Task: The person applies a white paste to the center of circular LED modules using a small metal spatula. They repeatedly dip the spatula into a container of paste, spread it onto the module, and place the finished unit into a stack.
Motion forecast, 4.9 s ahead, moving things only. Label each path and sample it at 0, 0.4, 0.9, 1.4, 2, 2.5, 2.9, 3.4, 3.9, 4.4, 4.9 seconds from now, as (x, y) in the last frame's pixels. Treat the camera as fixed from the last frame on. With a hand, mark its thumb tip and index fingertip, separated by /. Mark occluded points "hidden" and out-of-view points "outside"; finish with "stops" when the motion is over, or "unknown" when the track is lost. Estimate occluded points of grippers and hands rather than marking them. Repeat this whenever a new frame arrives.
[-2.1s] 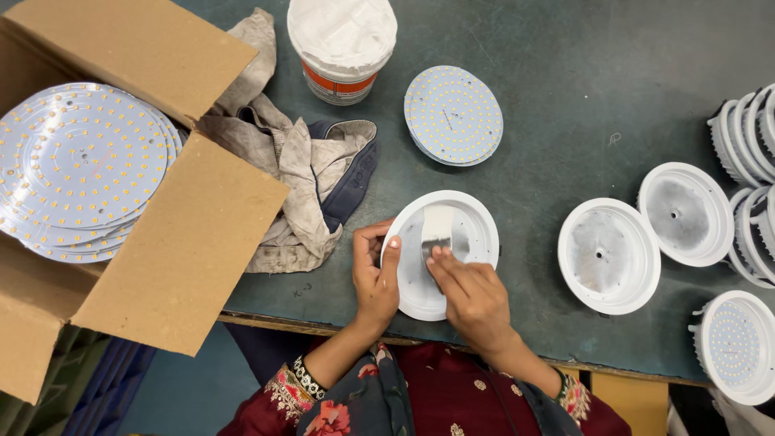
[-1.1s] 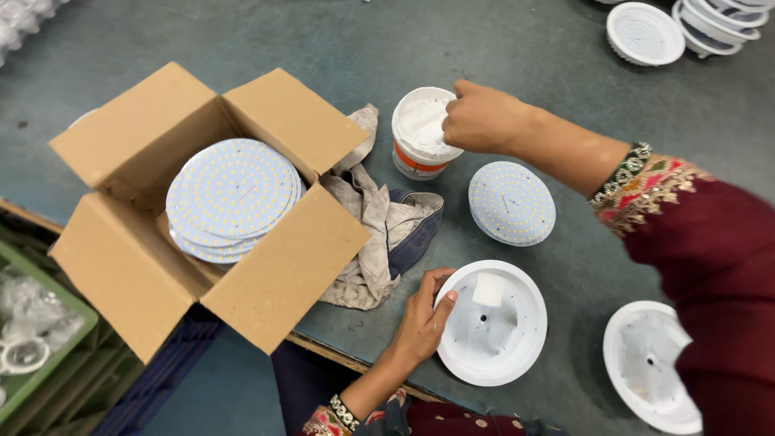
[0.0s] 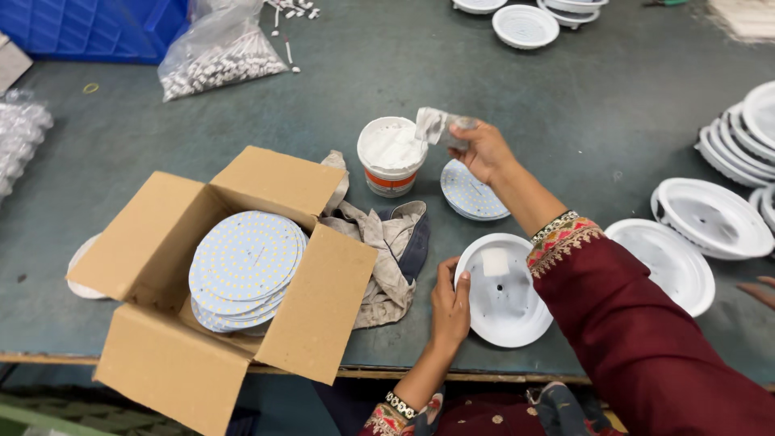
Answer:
small metal spatula: (441, 127) (470, 125) (520, 283) (523, 281) (513, 269) (514, 269) (521, 276) (520, 290) (518, 271) (506, 266) (507, 295)
round white lamp housing: (504, 289) (507, 288) (497, 288) (501, 284) (498, 285) (498, 284) (497, 283) (498, 281) stops
right hand: (454, 128)/(453, 121) (493, 129)/(484, 123) (551, 302)/(528, 284) (545, 305)/(525, 286) (535, 279)/(516, 271) (537, 288)/(520, 271) (548, 298)/(529, 278) (543, 297)/(523, 287) (548, 289)/(523, 273) (531, 273)/(513, 264) (535, 309)/(514, 293)

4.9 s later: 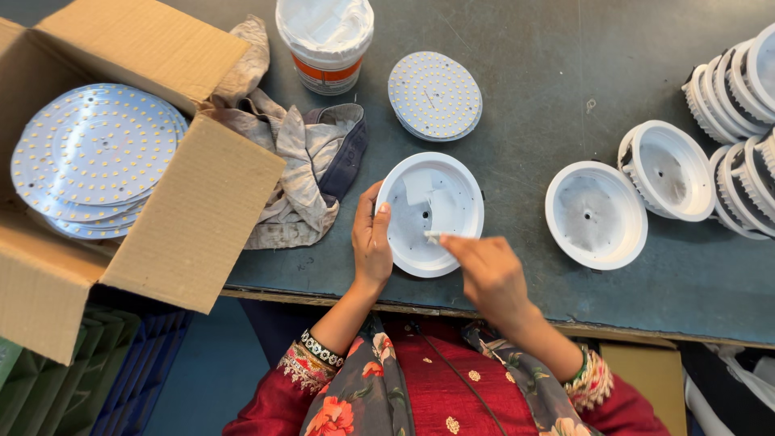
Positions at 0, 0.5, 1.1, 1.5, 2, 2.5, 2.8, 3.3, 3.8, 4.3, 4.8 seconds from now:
small metal spatula: (436, 236) (408, 213) (414, 243) (399, 207) (436, 215) (401, 193) (445, 184) (452, 191) (449, 197) (440, 192) (512, 192)
round white lamp housing: (429, 214) (424, 214) (422, 216) (421, 214) (416, 198) (419, 218) (416, 209) (435, 211) stops
left hand: (382, 205)/(389, 184) (374, 203)/(385, 186) (369, 205)/(382, 188) (368, 202)/(379, 184) (366, 205)/(365, 185) (372, 210)/(373, 190) (372, 212)/(365, 194) (396, 215)/(397, 214) (392, 215)/(394, 210) stops
right hand: (463, 256)/(443, 235) (425, 237)/(406, 216) (438, 270)/(418, 257) (425, 220)/(404, 210) (471, 231)/(452, 221) (422, 209)/(404, 196) (481, 202)/(461, 188) (476, 206)/(457, 191) (469, 210)/(451, 201) (467, 197)/(447, 186) (523, 204)/(522, 189)

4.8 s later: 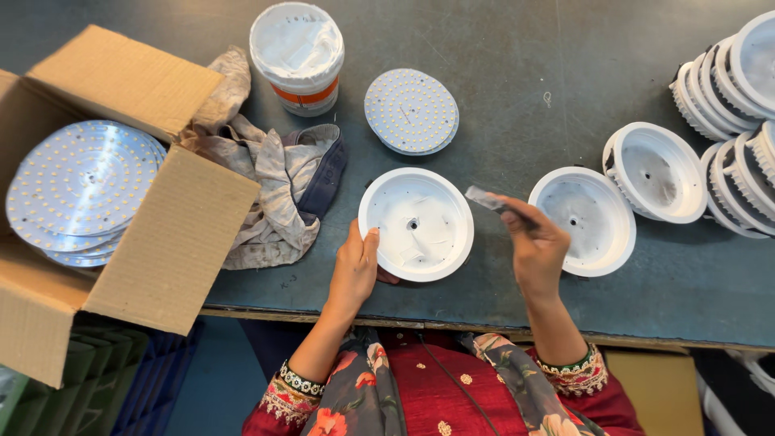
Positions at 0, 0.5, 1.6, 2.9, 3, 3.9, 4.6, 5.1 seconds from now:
small metal spatula: (492, 202) (504, 237) (334, 37) (322, 52) (327, 55) (323, 11) (346, 44) (327, 64)
round white lamp housing: (415, 224) (422, 241) stops
round LED board: (411, 110) (411, 110) (293, 283) (276, 285) stops
left hand: (374, 230)/(379, 219) (461, 176)/(450, 96) (229, 303)/(284, 222) (224, 308)/(279, 228) (226, 308)/(280, 229) (226, 307)/(289, 232) stops
right hand: (503, 214)/(501, 198) (521, 243)/(514, 228) (347, 31)/(328, 30) (332, 39)/(319, 51) (339, 44)/(329, 50) (335, 2)/outside (340, 33)/(345, 29) (343, 49)/(327, 67)

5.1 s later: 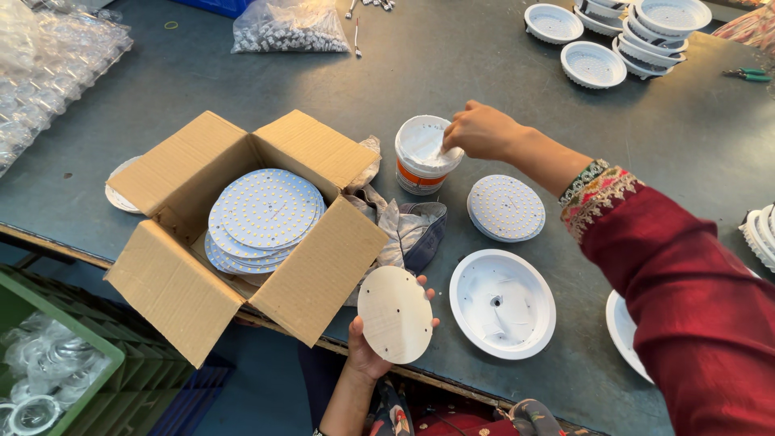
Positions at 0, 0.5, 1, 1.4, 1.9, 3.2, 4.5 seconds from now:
small metal spatula: (444, 149) (444, 149) (444, 125) (449, 138) (443, 134) (435, 266) (446, 291)
round LED board: (395, 314) (396, 314) (397, 314) (398, 312) (398, 313) (434, 310) (442, 307)
left hand: (356, 319)/(402, 273) (358, 319)/(403, 273) (360, 317)/(404, 272) (359, 315)/(404, 272) (360, 317)/(405, 274) (410, 350)/(416, 243) (412, 325)/(427, 248)
right hand: (460, 140)/(444, 151) (455, 134)/(437, 147) (449, 116)/(441, 113) (454, 132)/(442, 131) (452, 124)/(440, 119) (478, 283)/(458, 274) (476, 307)/(464, 300)

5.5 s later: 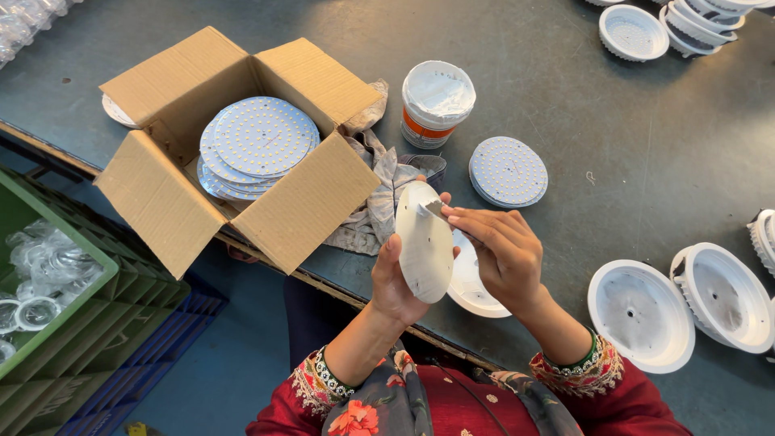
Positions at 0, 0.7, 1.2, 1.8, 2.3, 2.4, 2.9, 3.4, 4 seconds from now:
small metal spatula: (436, 211) (452, 224) (448, 228) (455, 227) (440, 226) (438, 228) (446, 271) (452, 212) (436, 203)
round LED board: (424, 241) (420, 239) (421, 236) (418, 232) (421, 225) (420, 223) (412, 221) (428, 235) (416, 234)
left hand: (388, 241)/(419, 192) (367, 217)/(422, 180) (379, 223)/(416, 180) (382, 226)/(407, 177) (389, 214)/(409, 174) (389, 210)/(410, 174) (380, 208)/(392, 178) (392, 225)/(417, 176) (378, 232)/(406, 175)
right hand: (465, 230)/(453, 218) (489, 240)/(472, 234) (479, 249)/(464, 239) (482, 243)/(471, 226) (473, 242)/(457, 225) (470, 248)/(456, 229) (478, 294)/(464, 276) (480, 231)/(470, 210) (471, 222)/(461, 206)

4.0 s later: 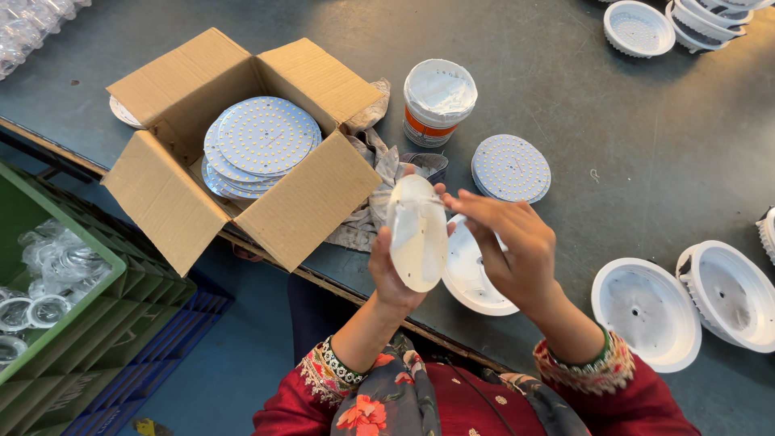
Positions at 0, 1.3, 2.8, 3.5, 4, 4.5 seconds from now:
small metal spatula: (436, 201) (430, 292) (425, 243) (462, 257) (535, 261) (606, 282)
round LED board: (417, 233) (405, 223) (425, 231) (421, 227) (459, 221) (494, 252)
left hand: (378, 230)/(407, 173) (359, 208)/(391, 168) (384, 222)/(417, 172) (376, 216)/(411, 166) (464, 224)/(465, 165) (479, 241)/(461, 200)
right hand: (471, 220)/(461, 204) (472, 307)/(454, 299) (459, 267)/(445, 252) (491, 276)/(485, 262) (566, 292)/(560, 270) (620, 302)/(621, 289)

